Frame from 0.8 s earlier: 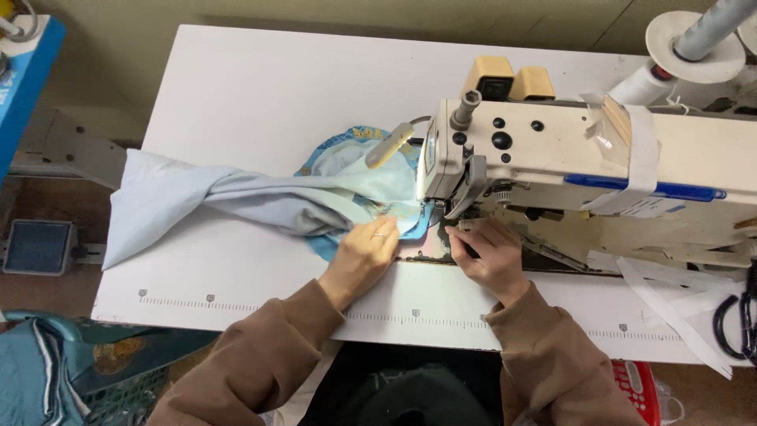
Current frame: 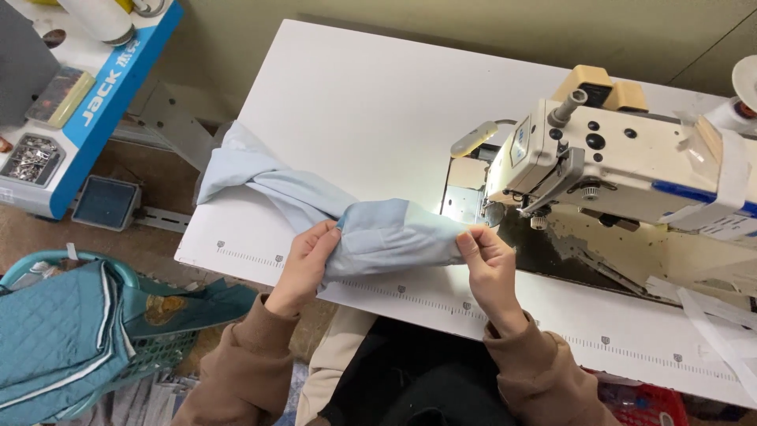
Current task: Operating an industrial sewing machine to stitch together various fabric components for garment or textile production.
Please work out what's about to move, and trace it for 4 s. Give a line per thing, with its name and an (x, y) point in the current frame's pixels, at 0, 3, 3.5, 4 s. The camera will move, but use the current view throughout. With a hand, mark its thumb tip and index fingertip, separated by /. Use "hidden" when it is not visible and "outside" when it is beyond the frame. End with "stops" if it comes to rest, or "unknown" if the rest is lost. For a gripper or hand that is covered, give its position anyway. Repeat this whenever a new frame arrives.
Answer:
light blue fabric piece with blue trim: (343, 222) outside outside outside
white fabric strips: (716, 325) (716, 325) (716, 325) (690, 309)
right hand: (462, 233)/(451, 238) outside outside (702, 330)/(710, 330)

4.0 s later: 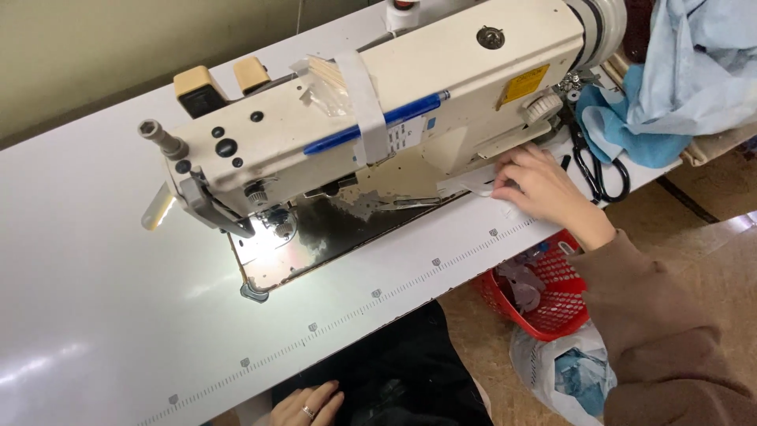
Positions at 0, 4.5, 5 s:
grey striped fabric cover with yellow and blue patches: hidden (303, 411) outside
left hand: (335, 400)/(341, 390) outside outside

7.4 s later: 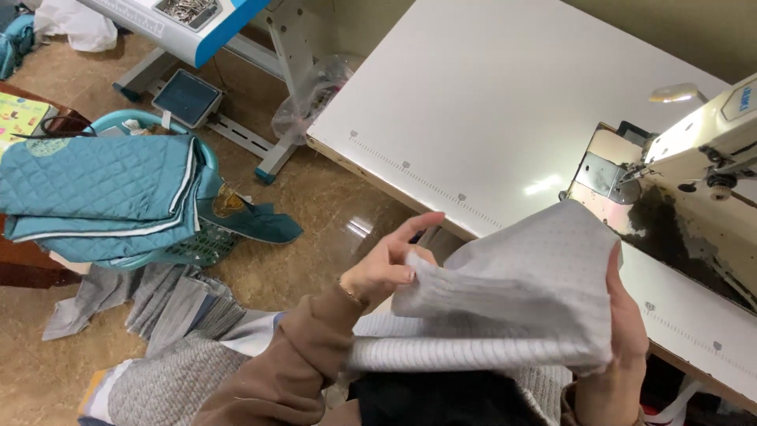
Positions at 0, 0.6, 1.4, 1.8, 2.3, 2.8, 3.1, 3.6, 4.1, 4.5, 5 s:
grey striped fabric cover with yellow and blue patches: (509, 302) (481, 274) (460, 277) (514, 186) (558, 233) (555, 218) (555, 220) (546, 228) (563, 215) (562, 199) (579, 177)
left hand: (414, 276)/(440, 216) (389, 208)/(395, 206) (370, 201)/(370, 205) (589, 65)/(604, 65) (622, 201)/(627, 176) (619, 176)/(620, 163) (623, 174)/(622, 164) (619, 174)/(620, 166) (627, 160)/(624, 157) (631, 145)/(628, 144) (631, 103)/(632, 102)
right hand: (611, 242)/(526, 243) (570, 305)/(647, 264) (547, 304)/(560, 311) (525, 286)/(531, 289) (633, 210)/(639, 192) (606, 214)/(630, 186) (611, 212)/(634, 183) (677, 205)/(665, 205) (592, 279)/(585, 265) (600, 270)/(600, 259) (631, 226)/(624, 218)

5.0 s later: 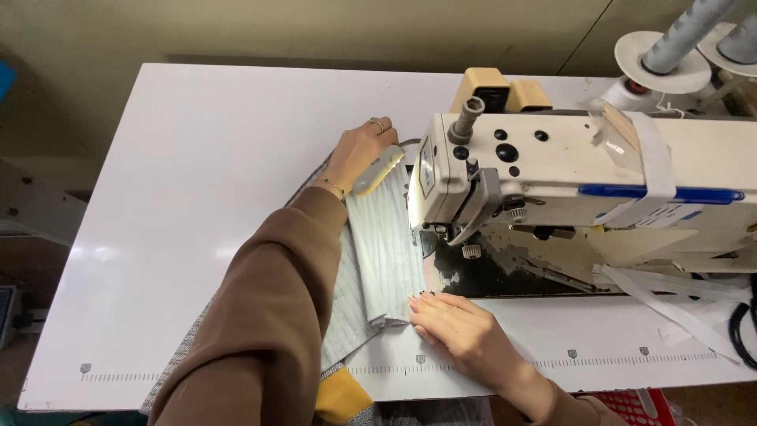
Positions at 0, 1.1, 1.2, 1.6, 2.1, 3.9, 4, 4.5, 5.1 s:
grey striped fabric cover with yellow and blue patches: (367, 266) (306, 253) (306, 252) (304, 258) (288, 283) outside outside outside outside
left hand: (388, 146)/(386, 147) (372, 243)/(394, 255) (371, 239)/(394, 251) (372, 224)/(396, 236) (361, 257)/(374, 231) outside outside outside outside
right hand: (420, 328)/(412, 318) (426, 293)/(412, 281) (425, 290)/(412, 277) (435, 269)/(423, 262) (455, 236)/(440, 239) outside outside outside outside

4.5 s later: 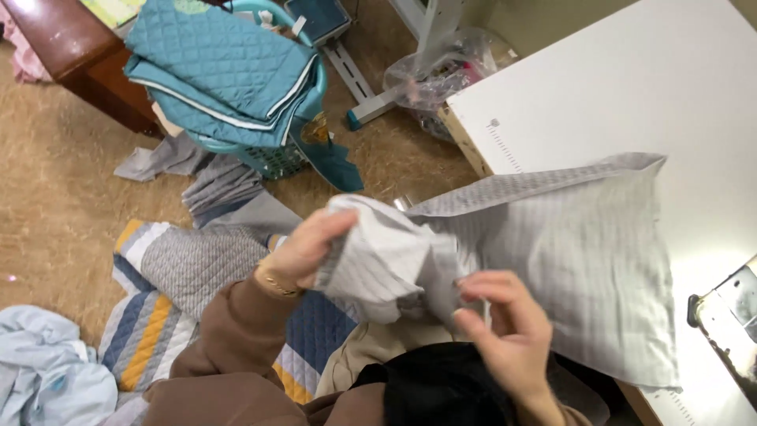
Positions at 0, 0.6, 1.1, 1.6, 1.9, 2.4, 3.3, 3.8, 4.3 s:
grey striped fabric cover with yellow and blue patches: (485, 260) (392, 262) (393, 260) (404, 258) (457, 256) (654, 317) (677, 316) (701, 317) (712, 297)
left hand: (356, 213)/(381, 227) (304, 178)/(293, 183) (317, 219)/(326, 199) (330, 194)/(333, 189) (413, 122)/(416, 118) outside outside outside outside
right hand: (455, 310)/(466, 285) (450, 293)/(463, 293) (483, 292)/(482, 284) (488, 292)/(489, 292) (483, 319)/(511, 327) outside outside (728, 424)/(731, 391) outside/(736, 405)

